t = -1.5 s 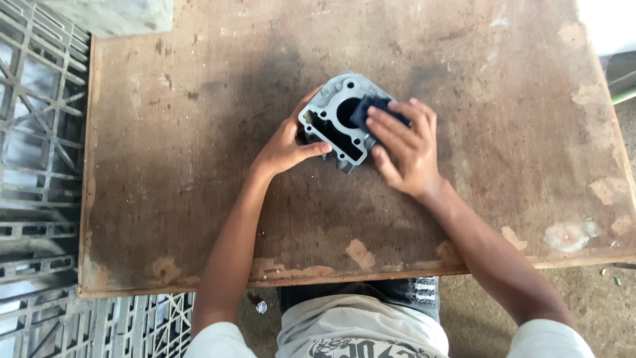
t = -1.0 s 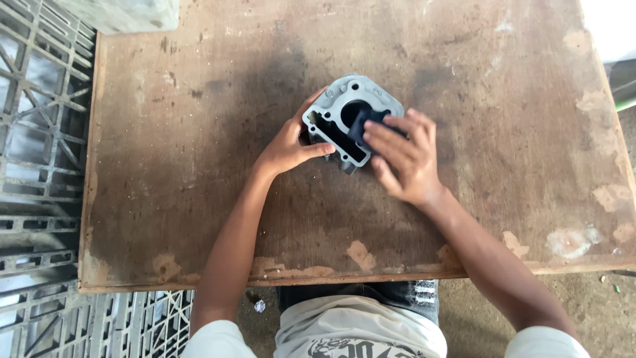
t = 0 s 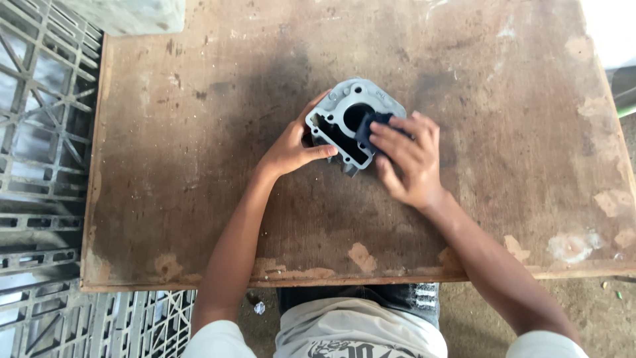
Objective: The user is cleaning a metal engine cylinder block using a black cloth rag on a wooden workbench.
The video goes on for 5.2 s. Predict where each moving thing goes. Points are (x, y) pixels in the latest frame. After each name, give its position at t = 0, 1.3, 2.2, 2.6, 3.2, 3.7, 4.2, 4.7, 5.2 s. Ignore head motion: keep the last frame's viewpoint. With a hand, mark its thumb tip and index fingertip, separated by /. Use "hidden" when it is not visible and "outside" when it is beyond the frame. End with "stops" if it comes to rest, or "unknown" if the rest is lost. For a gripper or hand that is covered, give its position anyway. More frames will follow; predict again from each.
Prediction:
right hand: (376, 158)/(367, 137) (372, 162)/(364, 138) (375, 162)/(369, 132) (365, 175)/(359, 146) (375, 161)/(368, 137) (371, 162)/(365, 143) (368, 167)/(364, 143) (369, 166)/(365, 145) (377, 155)/(376, 132)

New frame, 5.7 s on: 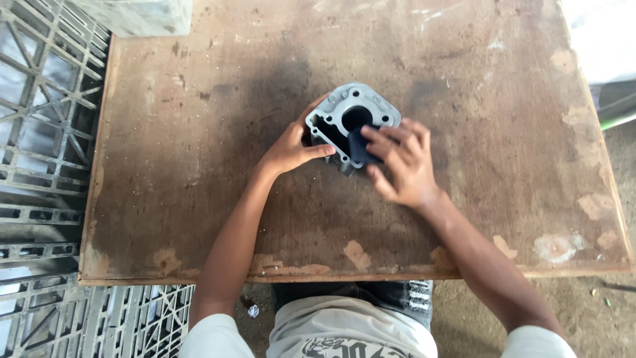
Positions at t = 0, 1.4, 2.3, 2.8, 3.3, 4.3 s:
black cloth rag: (371, 145) (372, 129) (364, 143) (384, 121) (365, 143) (370, 146)
right hand: (367, 165)/(366, 146) (372, 154)/(366, 128) (358, 175)/(355, 145) (380, 149)/(377, 117) (365, 167)/(357, 142) (384, 148)/(375, 122)

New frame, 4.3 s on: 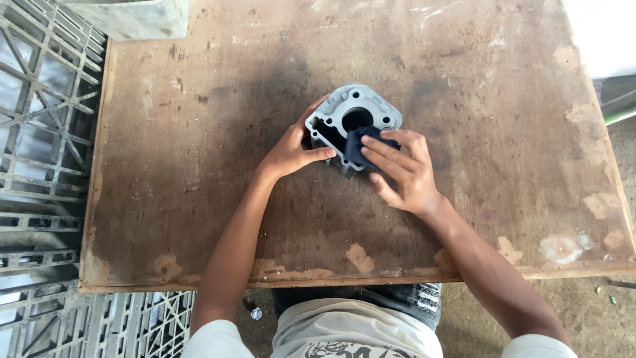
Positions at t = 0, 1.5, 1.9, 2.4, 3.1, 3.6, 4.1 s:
black cloth rag: (370, 146) (383, 125) (387, 125) (372, 141) (370, 141) (384, 126) (370, 142)
right hand: (384, 147)/(375, 122) (383, 150)/(373, 123) (385, 150)/(376, 125) (371, 167)/(364, 138) (369, 167)/(363, 139) (379, 154)/(372, 125) (371, 165)/(362, 140)

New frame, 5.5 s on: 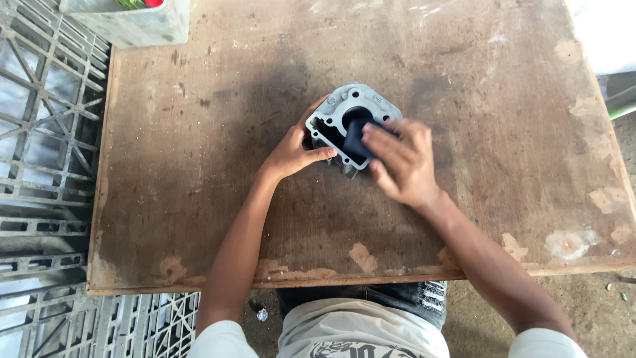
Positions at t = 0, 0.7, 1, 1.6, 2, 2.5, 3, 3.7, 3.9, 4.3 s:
black cloth rag: (369, 140) (375, 131) (368, 140) (365, 146) (366, 143) (374, 127) (365, 144) (368, 144) (373, 138) (373, 136)
right hand: (371, 159)/(363, 133) (376, 154)/(367, 129) (371, 160)/(362, 133) (365, 170)/(357, 144) (370, 160)/(360, 136) (371, 162)/(365, 132) (367, 163)/(359, 136) (368, 163)/(360, 137) (369, 164)/(362, 138) (385, 152)/(364, 139)

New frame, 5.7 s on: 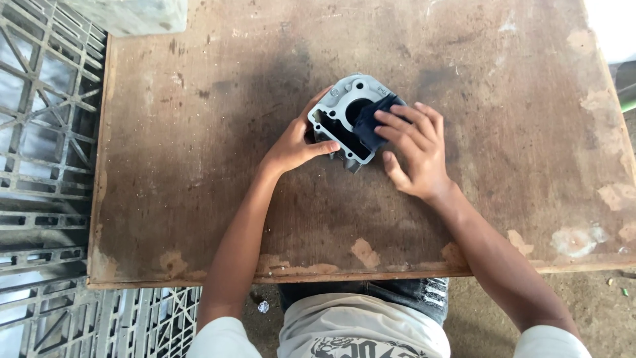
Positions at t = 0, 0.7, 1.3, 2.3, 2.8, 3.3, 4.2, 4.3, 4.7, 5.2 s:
black cloth rag: (380, 121) (386, 118) (388, 117) (382, 118) (381, 114) (415, 107) (378, 109) (362, 118) (360, 119) (373, 105)
left hand: (342, 149)/(331, 88) (343, 148)/(333, 87) (347, 155)/(332, 91) (342, 119)/(331, 93) (343, 127)/(329, 88) (357, 148)/(355, 103) (359, 162)/(330, 106) (356, 163)/(328, 106) (360, 168)/(332, 108) (360, 173)/(334, 106)
right hand: (382, 156)/(372, 131) (379, 154)/(380, 132) (380, 151)/(377, 128) (384, 143)/(372, 126) (400, 131)/(384, 115) (437, 118)/(418, 104) (361, 142)/(361, 110) (354, 154)/(353, 118) (356, 144)/(352, 114) (362, 140)/(358, 109)

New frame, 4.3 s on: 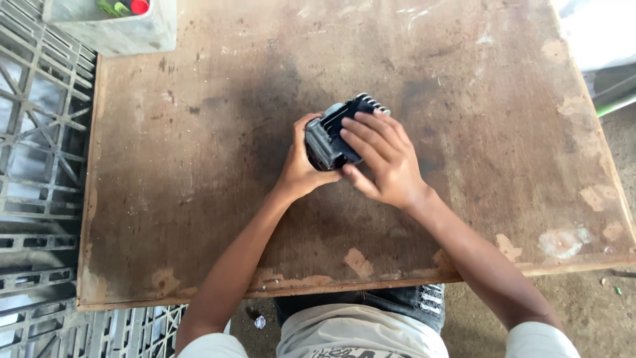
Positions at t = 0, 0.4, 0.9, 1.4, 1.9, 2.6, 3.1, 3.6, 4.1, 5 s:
black cloth rag: (352, 130) (350, 131) (362, 118) (349, 128) (367, 114) (366, 115) (361, 125) (369, 120) (359, 126) (354, 129)
left hand: (348, 174)/(319, 120) (352, 178)/(324, 121) (352, 183)/(325, 120) (355, 181)/(330, 121) (354, 187)/(332, 123) (353, 189)/(333, 118) (352, 185)/(339, 124) stops
right hand: (344, 164)/(343, 130) (347, 155)/(342, 127) (352, 151)/(348, 122) (351, 154)/(344, 126) (369, 138)/(354, 115) (370, 140)/(354, 120) (369, 145)/(355, 126) (371, 144)/(356, 123) (366, 147)/(351, 128) (357, 156)/(346, 131)

